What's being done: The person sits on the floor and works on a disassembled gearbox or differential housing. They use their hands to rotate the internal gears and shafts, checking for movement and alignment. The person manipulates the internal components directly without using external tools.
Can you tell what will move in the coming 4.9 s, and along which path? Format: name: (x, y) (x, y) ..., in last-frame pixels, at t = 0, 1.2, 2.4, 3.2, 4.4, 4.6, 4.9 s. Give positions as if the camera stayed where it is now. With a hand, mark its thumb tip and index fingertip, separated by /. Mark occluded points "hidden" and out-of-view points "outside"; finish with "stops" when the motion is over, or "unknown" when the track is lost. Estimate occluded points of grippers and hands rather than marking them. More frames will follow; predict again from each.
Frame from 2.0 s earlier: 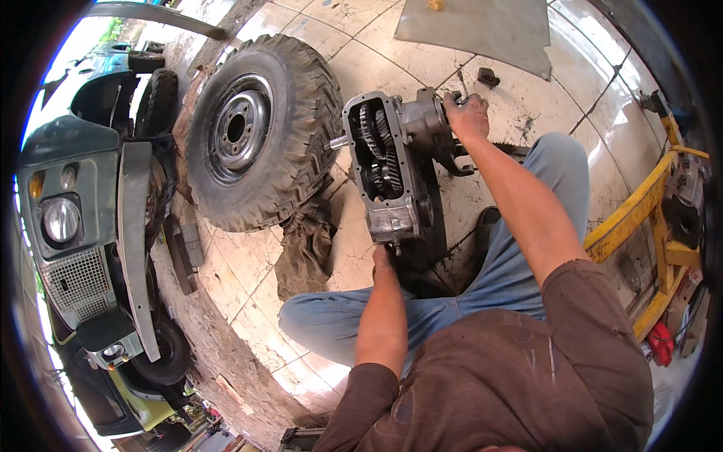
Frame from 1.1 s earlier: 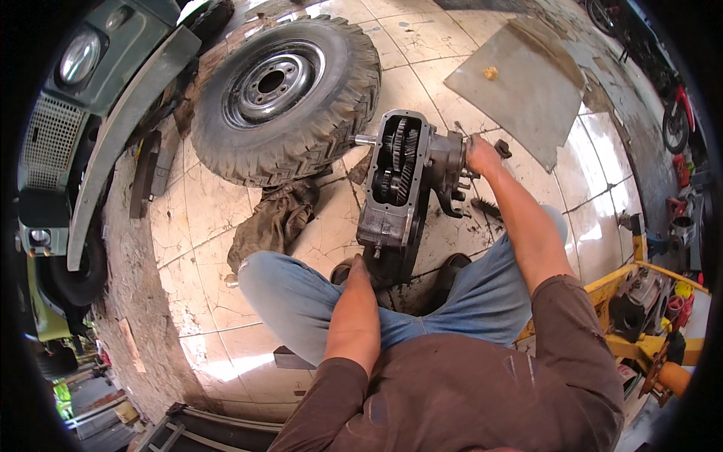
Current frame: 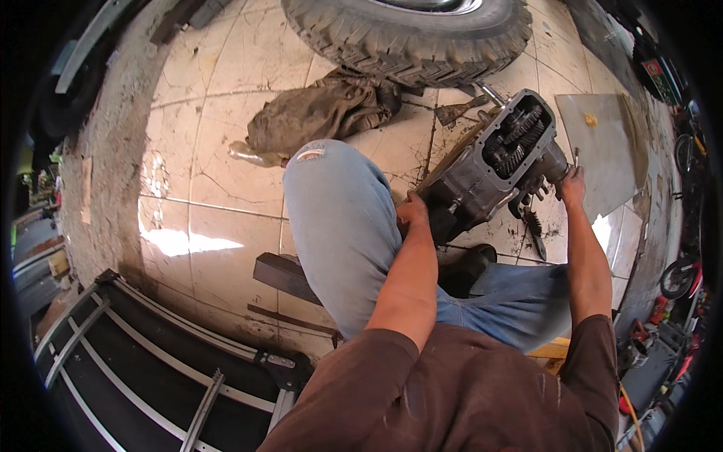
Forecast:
open metal gearbox housing: (503, 164) (511, 180) (496, 175) (498, 164) (498, 154) stops
dark wooden block: (443, 186) (440, 184) (442, 190) (437, 189) (419, 171) stops
small thin-handled brush: (576, 160) (582, 171) (575, 167) (572, 162) (560, 197) (557, 214) (554, 212)
left hand: (409, 188)/(406, 209) (411, 204)/(410, 228) (409, 207)/(404, 224) (407, 214)/(401, 206) (392, 128)/(388, 157) (382, 110)/(384, 133) (390, 102)/(383, 118)
right hand: (565, 168)/(571, 166) (573, 175)/(576, 176) (570, 173)/(573, 174) (570, 167)/(573, 168) (556, 208)/(560, 214) (547, 217)/(551, 224) (548, 218)/(551, 225)

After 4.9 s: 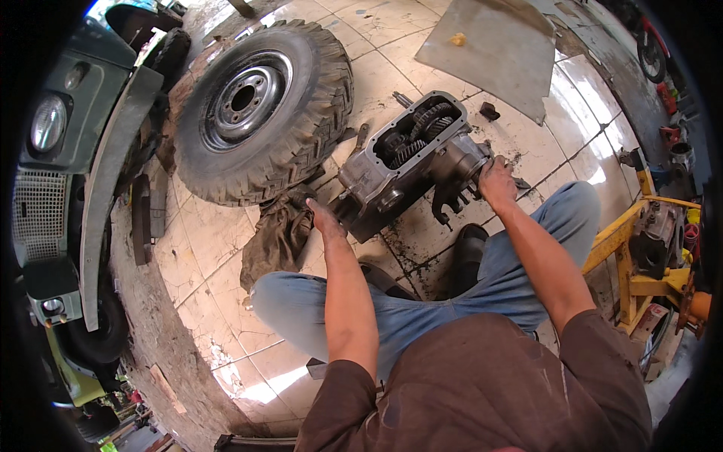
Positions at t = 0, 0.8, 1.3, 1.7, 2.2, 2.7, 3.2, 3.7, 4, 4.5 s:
small thin-handled brush: (490, 153) (510, 155) (474, 195) (497, 191) (498, 187) (494, 185) (503, 172) (496, 167) (488, 163) (488, 160)
left hand: (310, 196)/(322, 205) (340, 153)/(332, 168) (337, 143)/(331, 161) (331, 145)/(330, 168) (334, 147)/(332, 168) (347, 133)/(327, 149) (355, 149)/(336, 153) (350, 148)/(330, 148) (353, 147)/(335, 151) (355, 146)/(336, 151)
right hand: (488, 163)/(499, 163) (507, 169)/(509, 168) (480, 207)/(477, 199) (502, 200)/(499, 193) (504, 198)/(499, 191) (494, 200)/(489, 196) (512, 179)/(509, 173) (501, 167)/(495, 160) (501, 167)/(493, 161) (497, 164)/(491, 155)

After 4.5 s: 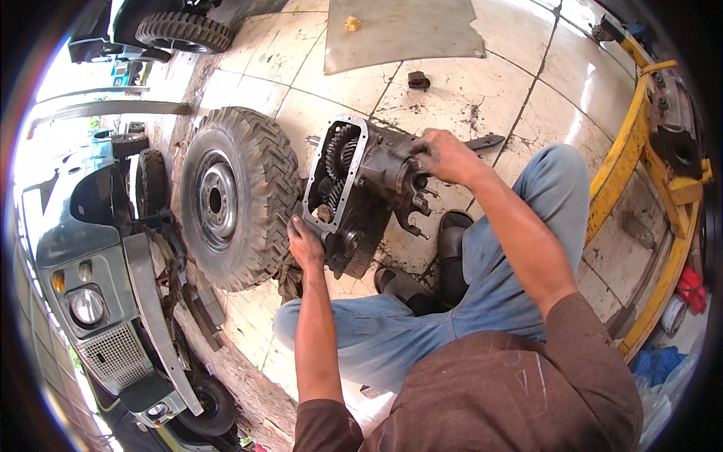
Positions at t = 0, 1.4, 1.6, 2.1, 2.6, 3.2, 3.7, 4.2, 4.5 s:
small thin-handled brush: (419, 154) (430, 180) (441, 171) (441, 165) (445, 167) (445, 163) (438, 164) (439, 169) (436, 172)
left hand: (296, 217)/(292, 220) (309, 206)/(301, 214) stops
right hand: (430, 153)/(420, 146) (435, 177)/(437, 169) (441, 172)/(446, 164) (441, 161)/(448, 153) (447, 167)/(454, 159) (449, 167)/(455, 157) (445, 171)/(446, 162) (444, 177)/(449, 169) (447, 171)/(447, 166)

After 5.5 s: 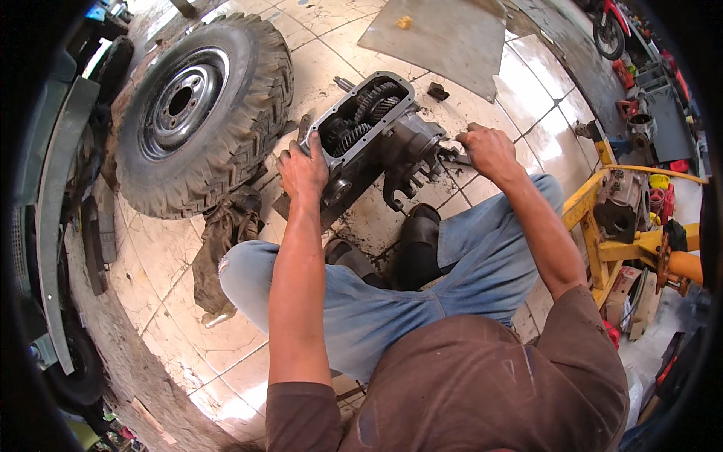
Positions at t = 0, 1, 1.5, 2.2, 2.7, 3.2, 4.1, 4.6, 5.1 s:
open metal gearbox housing: (371, 134) (361, 139) (354, 139) stops
small thin-handled brush: (458, 158) (455, 149) (438, 144) (442, 143) (442, 149) (438, 141) (441, 149) (439, 143) (443, 148)
left hand: (315, 134)/(292, 142) (300, 140)/(288, 145) (295, 143)/(284, 148) stops
right hand: (470, 150)/(459, 145) (459, 151)/(452, 144) (455, 148)/(446, 142) (449, 149)/(442, 143) (453, 153)/(443, 150) (446, 141)/(441, 133) (452, 153)/(446, 152) (454, 147)/(449, 143) (452, 153)/(445, 150)

